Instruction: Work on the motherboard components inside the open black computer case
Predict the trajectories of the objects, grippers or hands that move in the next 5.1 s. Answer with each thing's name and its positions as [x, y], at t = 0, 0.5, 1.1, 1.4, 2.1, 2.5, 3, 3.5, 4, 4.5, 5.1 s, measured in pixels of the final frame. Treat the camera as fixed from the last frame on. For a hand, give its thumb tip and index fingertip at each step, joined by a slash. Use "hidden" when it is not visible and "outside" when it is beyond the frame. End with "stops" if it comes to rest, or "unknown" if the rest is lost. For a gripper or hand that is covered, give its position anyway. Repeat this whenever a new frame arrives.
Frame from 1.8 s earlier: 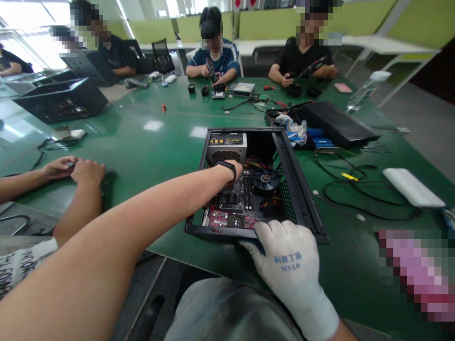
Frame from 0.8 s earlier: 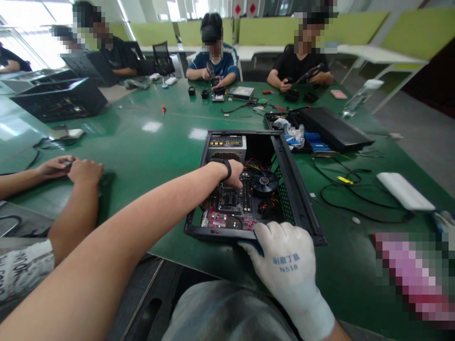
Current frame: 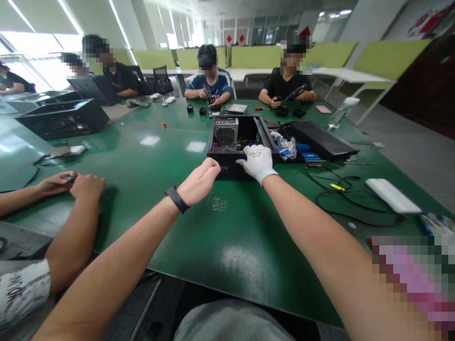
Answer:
open black computer case: [240, 145] [239, 148] [250, 194] [251, 198] [251, 196] [250, 196] [250, 195] [244, 160] [241, 146] [246, 173] [251, 201]
left hand: [217, 168]/[218, 173] [209, 167]/[212, 166] [229, 196]/[230, 187] [227, 202]/[232, 192] [227, 203]/[230, 192] [226, 204]/[230, 192] [243, 194]/[238, 184] [234, 145]/[231, 148] [223, 151]/[219, 148] [234, 176]/[231, 166] [229, 208]/[232, 196]
right hand: [237, 160]/[248, 155] [238, 166]/[247, 159] [253, 241]/[261, 235] [255, 252]/[263, 246] [256, 254]/[264, 249] [255, 254]/[265, 249] [255, 248]/[263, 245] [244, 181]/[253, 175] [240, 160]/[246, 153] [243, 201]/[253, 194] [257, 261]/[265, 254]

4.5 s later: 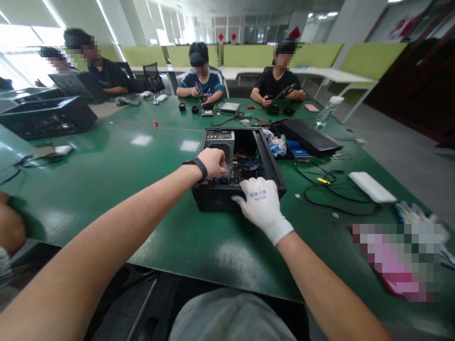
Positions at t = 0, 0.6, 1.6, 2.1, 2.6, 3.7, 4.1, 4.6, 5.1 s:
open black computer case: [237, 169] [242, 195] [243, 197] [242, 198] [242, 199] [241, 188] [234, 153] [229, 141] [238, 167]
left hand: [226, 172]/[223, 163] [222, 203]/[225, 192] [221, 200]/[224, 189] [220, 201]/[223, 191] [219, 202]/[223, 191] [240, 168]/[234, 175] [223, 141]/[222, 147] [212, 147]/[211, 152] [226, 158]/[223, 150]
right hand: [235, 196]/[244, 188] [248, 250]/[255, 244] [249, 250]/[254, 245] [250, 251]/[255, 245] [249, 250]/[255, 245] [245, 227]/[251, 223] [232, 169]/[240, 162] [234, 154]/[238, 145] [235, 190]/[244, 185]

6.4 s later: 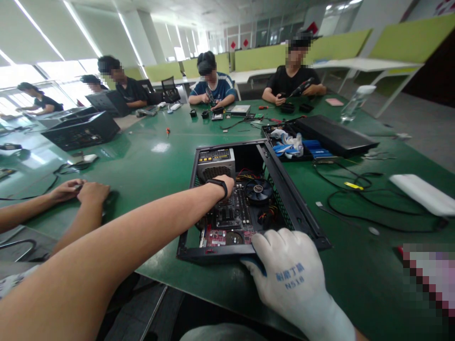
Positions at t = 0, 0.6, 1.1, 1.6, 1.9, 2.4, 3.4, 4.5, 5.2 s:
open black computer case: [246, 198] [245, 198] [246, 198] [246, 198] [246, 199] [246, 199] [243, 201] [229, 141] [238, 180]
left hand: [223, 204]/[225, 192] [224, 205]/[226, 192] [223, 204]/[227, 191] [223, 204]/[226, 192] [222, 206]/[226, 192] [225, 206]/[227, 196] [228, 201]/[225, 192] [203, 164]/[202, 161] [229, 182]/[228, 176]
right hand: [249, 256]/[256, 245] [248, 257]/[257, 247] [247, 256]/[257, 248] [248, 256]/[259, 248] [247, 256]/[258, 247] [248, 256]/[256, 242] [252, 256]/[263, 244] [231, 153]/[236, 145] [238, 219]/[250, 212]

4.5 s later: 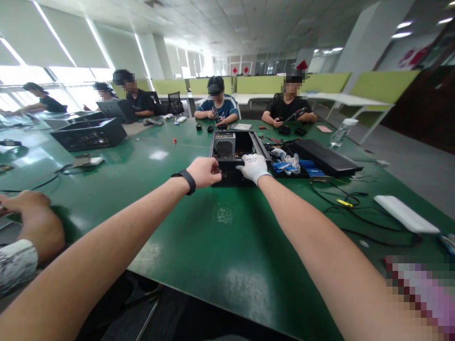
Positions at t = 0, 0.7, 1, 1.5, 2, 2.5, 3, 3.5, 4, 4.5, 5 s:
open black computer case: [238, 156] [250, 191] [253, 204] [256, 203] [255, 204] [255, 205] [256, 205] [255, 205] [255, 204] stops
left hand: [220, 175]/[218, 173] [239, 193]/[238, 188] [237, 206]/[236, 199] [234, 207]/[236, 201] stops
right hand: [240, 168]/[243, 160] [250, 226]/[260, 220] [255, 253]/[261, 244] [257, 252]/[260, 242] stops

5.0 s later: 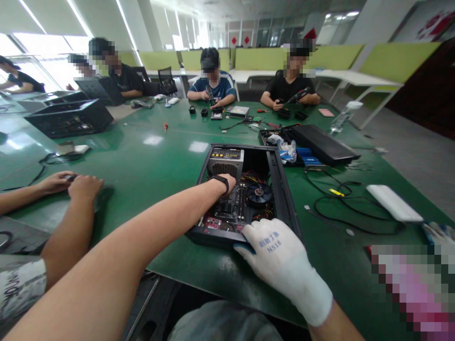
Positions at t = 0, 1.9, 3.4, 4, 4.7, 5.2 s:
open black computer case: [244, 194] [244, 194] [244, 177] [248, 213] [249, 211] [249, 209]
right hand: [240, 245]/[246, 235] [238, 244]/[248, 240] [241, 207]/[250, 198] [253, 274]/[259, 265] [252, 274]/[259, 268] [253, 274]/[259, 269]

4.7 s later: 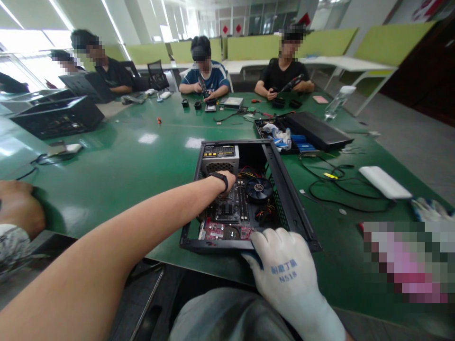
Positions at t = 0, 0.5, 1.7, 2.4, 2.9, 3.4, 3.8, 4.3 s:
open black computer case: [245, 195] [245, 193] [245, 194] [244, 194] [245, 194] [245, 194] [238, 166] [232, 134]
left hand: [222, 200]/[227, 189] [223, 200]/[226, 188] [224, 199]/[226, 187] [223, 200]/[227, 188] [222, 201]/[226, 189] [237, 195]/[237, 178] [230, 148]/[227, 157] [208, 155]/[212, 153]
right hand: [250, 253]/[256, 246] [251, 252]/[256, 247] [250, 252]/[255, 246] [250, 252]/[256, 248] [251, 252]/[257, 247] [249, 251]/[258, 248] [237, 195]/[248, 190] [234, 145]/[239, 137]

